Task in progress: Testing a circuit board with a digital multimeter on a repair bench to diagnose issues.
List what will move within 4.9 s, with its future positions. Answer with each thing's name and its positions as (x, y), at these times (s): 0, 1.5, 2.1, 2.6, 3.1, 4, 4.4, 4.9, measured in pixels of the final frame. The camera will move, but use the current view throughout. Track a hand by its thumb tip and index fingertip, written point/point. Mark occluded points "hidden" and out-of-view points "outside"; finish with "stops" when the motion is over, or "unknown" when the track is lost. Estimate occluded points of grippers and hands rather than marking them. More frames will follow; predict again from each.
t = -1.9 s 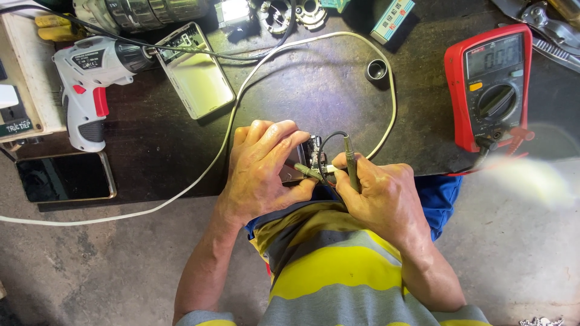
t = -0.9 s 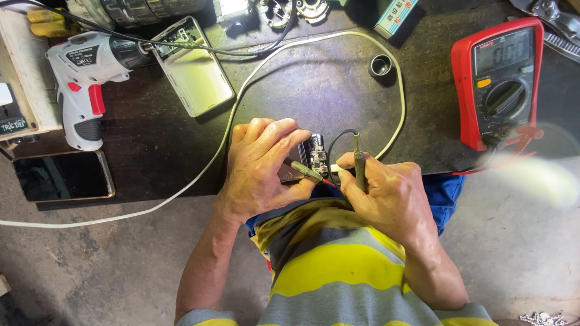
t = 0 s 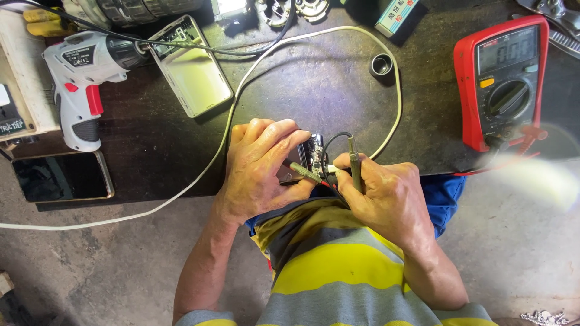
opened power bank (silver battery with circuit board): (301, 158) (285, 161) (303, 158) stops
multimeter probe with red lead: (303, 170) (269, 224) (306, 178) (303, 179) stops
multimeter probe with black lead: (355, 168) (414, 176) (363, 169) stops
left hand: (315, 173)/(308, 136) (290, 196)/(284, 195) (318, 176)/(307, 135) (320, 179)/(309, 136) stops
right hand: (345, 172)/(339, 168) (369, 186)/(368, 168) (346, 174)/(342, 172) (346, 173)/(338, 171) (342, 170)/(335, 163) (345, 171)/(341, 165) (345, 169)/(339, 161) (347, 170)/(339, 161)

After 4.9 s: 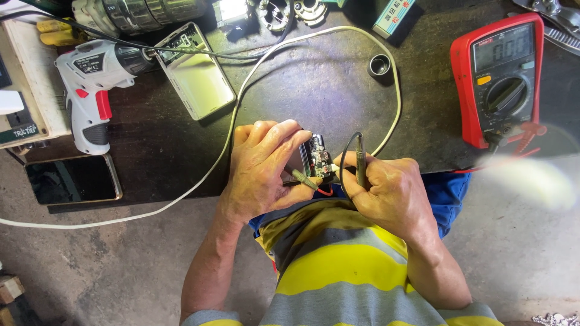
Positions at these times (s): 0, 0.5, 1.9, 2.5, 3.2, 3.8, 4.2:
multimeter probe with black lead: (361, 166) (361, 166) (360, 165) (417, 171) (365, 171) stops
right hand: (348, 169)/(340, 160) (346, 169)/(339, 159) (345, 169)/(338, 162) (367, 174)/(364, 174) (359, 167)/(348, 165) (365, 167)/(348, 156) (359, 163)/(349, 162)

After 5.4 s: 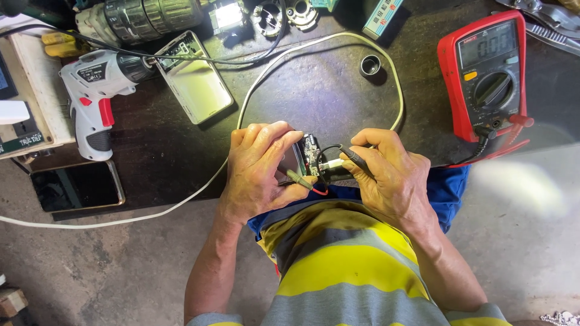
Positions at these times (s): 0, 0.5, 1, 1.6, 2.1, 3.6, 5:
opened power bank (silver battery with circuit board): (296, 158) (296, 157) (297, 157) (299, 156) (299, 156) (284, 160) (283, 160)
multimeter probe with red lead: (298, 178) (297, 178) (297, 179) (298, 179) (299, 178) (272, 218) (297, 213)
multimeter probe with black lead: (357, 161) (357, 160) (358, 160) (354, 159) (351, 160) (445, 204) (386, 202)
left hand: (318, 179)/(301, 135) (319, 178)/(300, 134) (321, 178)/(301, 134) (323, 178)/(301, 135) (322, 174)/(304, 132) (286, 201)/(279, 191) (308, 179)/(309, 169)
right hand: (344, 158)/(348, 158) (346, 156)/(348, 158) (346, 157)/(347, 159) (342, 157)/(347, 158) (341, 155)/(343, 156) (396, 189)/(377, 190) (354, 175)/(349, 170)

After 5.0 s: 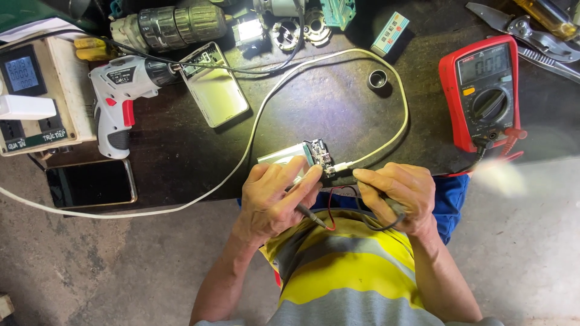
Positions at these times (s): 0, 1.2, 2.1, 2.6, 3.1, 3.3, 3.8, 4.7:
opened power bank (silver battery with circuit board): (294, 162) (303, 160) (311, 162) stops
multimeter probe with red lead: (306, 212) (312, 208) (314, 202) stops
multimeter probe with black lead: (391, 205) (362, 171) (356, 168) stops
right hand: (360, 179)/(356, 174) (352, 169)/(348, 166) (346, 168)/(340, 166) stops

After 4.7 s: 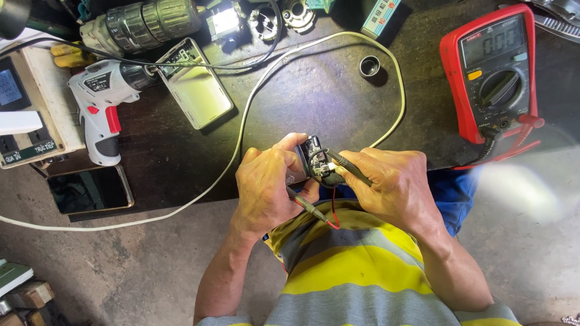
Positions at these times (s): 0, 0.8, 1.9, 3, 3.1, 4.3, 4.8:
multimeter probe with black lead: (349, 167) (349, 167) (349, 167) (348, 166) (349, 167) (373, 166) (380, 176)
left hand: (312, 171)/(298, 171) (317, 171)/(298, 173) (315, 170)/(297, 173) (315, 170)/(298, 172) (317, 171)/(300, 171) (322, 174)/(321, 166) (320, 175)/(323, 164)
right hand: (341, 164)/(334, 164) (340, 165)/(338, 163) (342, 167)/(337, 162) (338, 166)/(337, 162) (338, 166)/(337, 162) (367, 160)/(364, 150) (363, 173)/(354, 164)

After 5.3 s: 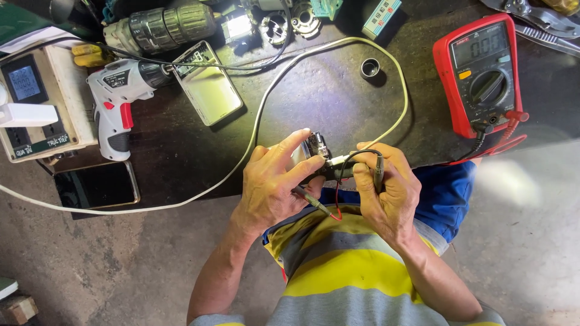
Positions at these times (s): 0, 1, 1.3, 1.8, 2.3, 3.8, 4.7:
opened power bank (silver battery with circuit board): (302, 153) (290, 158) (290, 158) (291, 156) (291, 155) (303, 153) (298, 161)
multimeter probe with red lead: (310, 198) (276, 204) (282, 209) (303, 202) (304, 201) (317, 165) (470, 195)
multimeter probe with black lead: (379, 173) (381, 173) (381, 173) (378, 173) (370, 174) (368, 179) (491, 215)
left hand: (324, 173)/(323, 160) (294, 204)/(295, 178) (307, 197)/(307, 174) (323, 190)/(323, 168) (328, 191)/(328, 169) (325, 172)/(301, 123) (449, 170)/(473, 143)
right hand: (360, 163)/(355, 155) (361, 169)/(353, 153) (361, 169)/(352, 152) (360, 168)/(352, 153) (354, 164)/(352, 154) (353, 167)/(350, 156) (468, 215)/(470, 176)

